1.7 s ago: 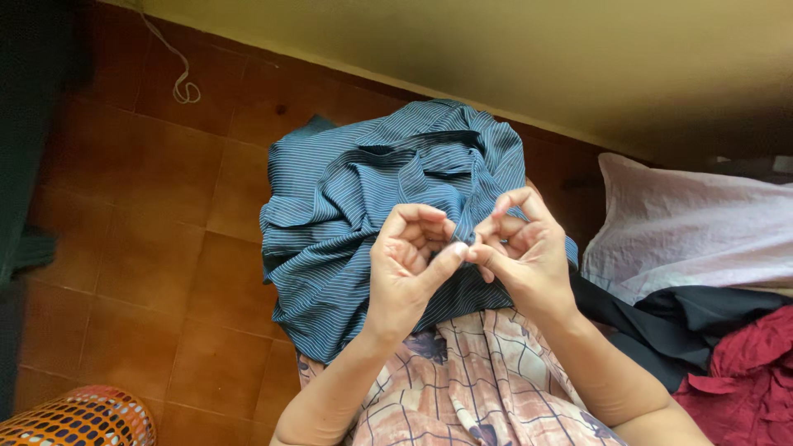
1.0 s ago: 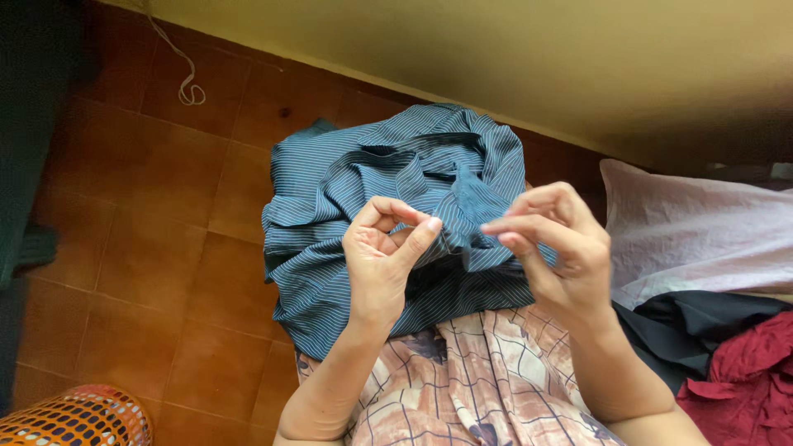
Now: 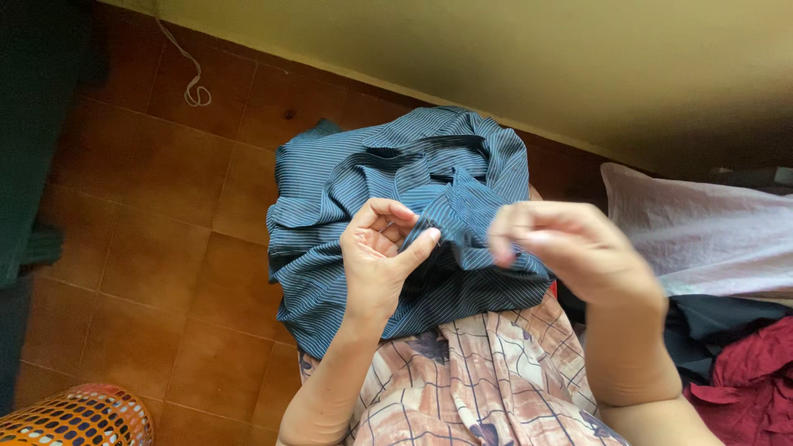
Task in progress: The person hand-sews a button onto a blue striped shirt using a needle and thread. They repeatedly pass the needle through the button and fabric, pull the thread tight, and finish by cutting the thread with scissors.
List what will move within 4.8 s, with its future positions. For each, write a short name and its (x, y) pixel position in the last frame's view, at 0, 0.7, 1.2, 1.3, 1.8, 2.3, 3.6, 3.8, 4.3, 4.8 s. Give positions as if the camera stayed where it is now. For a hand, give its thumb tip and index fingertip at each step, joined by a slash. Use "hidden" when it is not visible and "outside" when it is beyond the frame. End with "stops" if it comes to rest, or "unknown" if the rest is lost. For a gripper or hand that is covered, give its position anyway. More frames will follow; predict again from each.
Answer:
sewing needle with white thread: (498, 238) (633, 252) (476, 231) (475, 242) (478, 248) (481, 231) (459, 260) (460, 255) (457, 247) (469, 239)
left hand: (435, 237)/(410, 216) (430, 220)/(411, 205) (463, 248)/(448, 226) (464, 248)/(450, 226) (462, 254)/(459, 236) (467, 260)/(468, 245) (452, 248)/(452, 231) (451, 244)/(451, 229) (450, 242)/(451, 230) (461, 252)/(463, 241)
right hand: (541, 235)/(534, 259) (716, 266)/(691, 286) (501, 251)/(501, 228) (483, 258)/(490, 235) (489, 260)/(491, 256) (495, 228)/(493, 221) (464, 264)/(475, 253) (465, 257)/(475, 248) (462, 244)/(472, 240) (470, 238)/(473, 233)

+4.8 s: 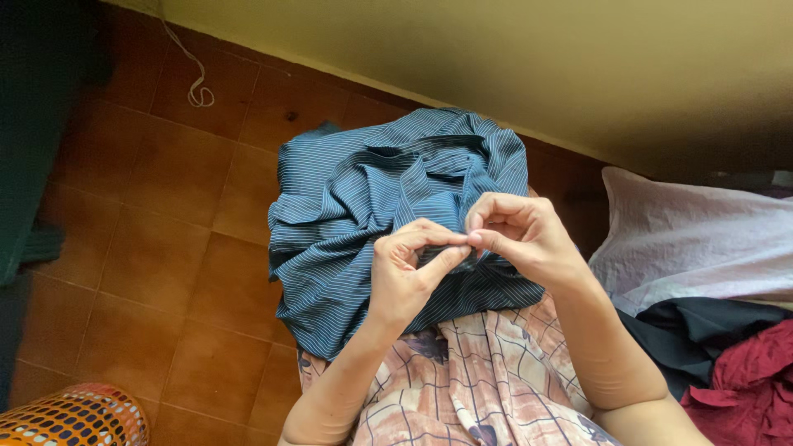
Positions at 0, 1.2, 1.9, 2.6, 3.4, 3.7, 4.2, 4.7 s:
sewing needle with white thread: (470, 239) (781, 86) (469, 245) (472, 252) (457, 267) (465, 266) (471, 278) (466, 269)
left hand: (462, 252)/(464, 241) (447, 250)/(451, 237) (449, 254)/(451, 242) (446, 245)/(449, 239) (448, 265)/(446, 253) (451, 263)/(454, 260) (468, 282)/(466, 271) (463, 271)/(460, 269)
right hand: (471, 239)/(474, 234) outside/(762, 102) (510, 232)/(496, 227) (484, 256)/(482, 248) (493, 269)/(472, 270) (496, 267)/(475, 274) (495, 285)/(481, 296) (486, 277)/(472, 284)

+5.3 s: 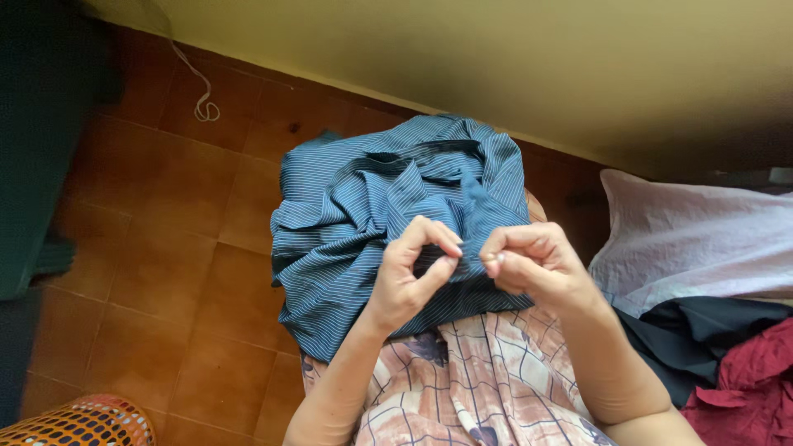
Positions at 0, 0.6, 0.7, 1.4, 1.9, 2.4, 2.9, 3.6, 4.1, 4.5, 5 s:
sewing needle with white thread: (478, 256) (475, 274) (472, 271) (477, 277) (468, 281) (463, 285) (463, 285) (490, 276) (467, 270) (469, 251) (472, 239)
left hand: (451, 262)/(450, 253) (454, 272)/(441, 232) (456, 276)/(437, 231) (457, 288)/(393, 224) (459, 282)/(396, 217) (458, 283)/(391, 223) (459, 280)/(397, 237) (464, 279)/(437, 251) (460, 267)/(437, 252) (461, 247)/(455, 240) (467, 261)/(464, 254)
right hand: (497, 262)/(493, 278) (488, 283)/(489, 273) (483, 281)/(487, 269) (494, 272)/(490, 269) (497, 284)/(483, 288) (485, 292)/(471, 283) (483, 295)/(471, 286) (496, 273)/(502, 286) (487, 271)/(475, 279) (485, 256)/(474, 258) (482, 235)/(472, 246)

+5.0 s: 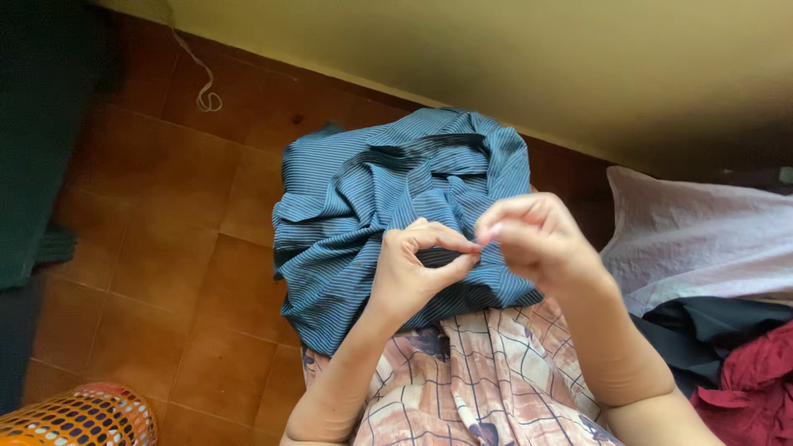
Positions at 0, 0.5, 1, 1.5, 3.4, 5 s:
blue striped shirt: (406, 224) (408, 226) (408, 224) (411, 225) (403, 227) (418, 239)
sewing needle with white thread: (478, 240) (478, 228) (460, 206) (459, 214) hidden hidden
left hand: (473, 263)/(470, 255) (475, 282)/(483, 275) (480, 291)/(458, 246) (485, 297)/(460, 253) (439, 250)/(443, 243) (457, 264)/(463, 259)
right hand: (489, 237)/(478, 248) (479, 222)/(476, 230) (471, 204)/(467, 198) (476, 206)/(466, 202) unknown

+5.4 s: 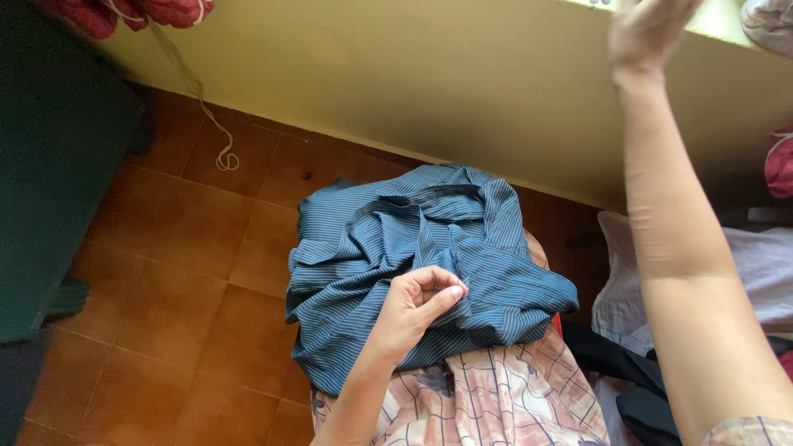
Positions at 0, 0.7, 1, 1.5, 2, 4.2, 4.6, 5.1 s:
sewing needle with white thread: hidden hidden (470, 277) (474, 280) (485, 288) hidden hidden (466, 261)
scissors with gray and red handles: hidden (538, 77) (568, 278) (576, 282) (546, 290) hidden hidden hidden
left hand: (458, 291)/(462, 287) (459, 278)/(465, 281) (460, 274)/(466, 275) (465, 278)/(469, 279) (478, 287)/(481, 290) (455, 272)/(456, 277) (451, 272)/(453, 273) (459, 270)/(462, 273)

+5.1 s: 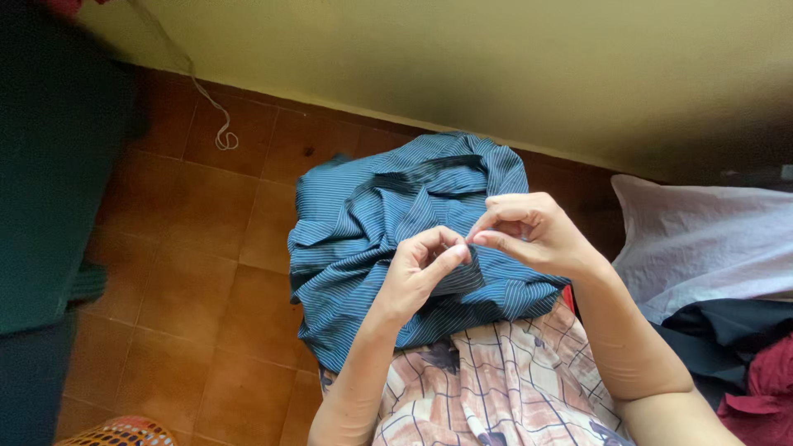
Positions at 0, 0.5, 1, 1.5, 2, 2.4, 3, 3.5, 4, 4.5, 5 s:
sewing needle with white thread: (468, 242) (470, 239) (468, 242) (476, 253) (479, 253) (471, 251) (476, 242) (476, 244) (477, 237) (484, 224) (487, 219)
left hand: (461, 252)/(465, 254) (464, 251)/(470, 250) (461, 242)/(467, 238) (480, 275)/(478, 265) (482, 273)/(472, 266) (475, 264)/(463, 263) (465, 267)/(449, 246) (480, 262)/(474, 244) (462, 256)/(454, 259) (461, 232)/(465, 220) (413, 237)/(420, 237)
right hand: (476, 239)/(473, 238) (480, 240)/(478, 231) (482, 257)/(474, 245) (485, 247)/(480, 243) (484, 245)/(479, 241) (479, 248)/(478, 241) (486, 240)/(484, 235) (485, 238)/(484, 233) (494, 222)/(497, 216) (510, 220)/(505, 219) (539, 195)/(535, 200)

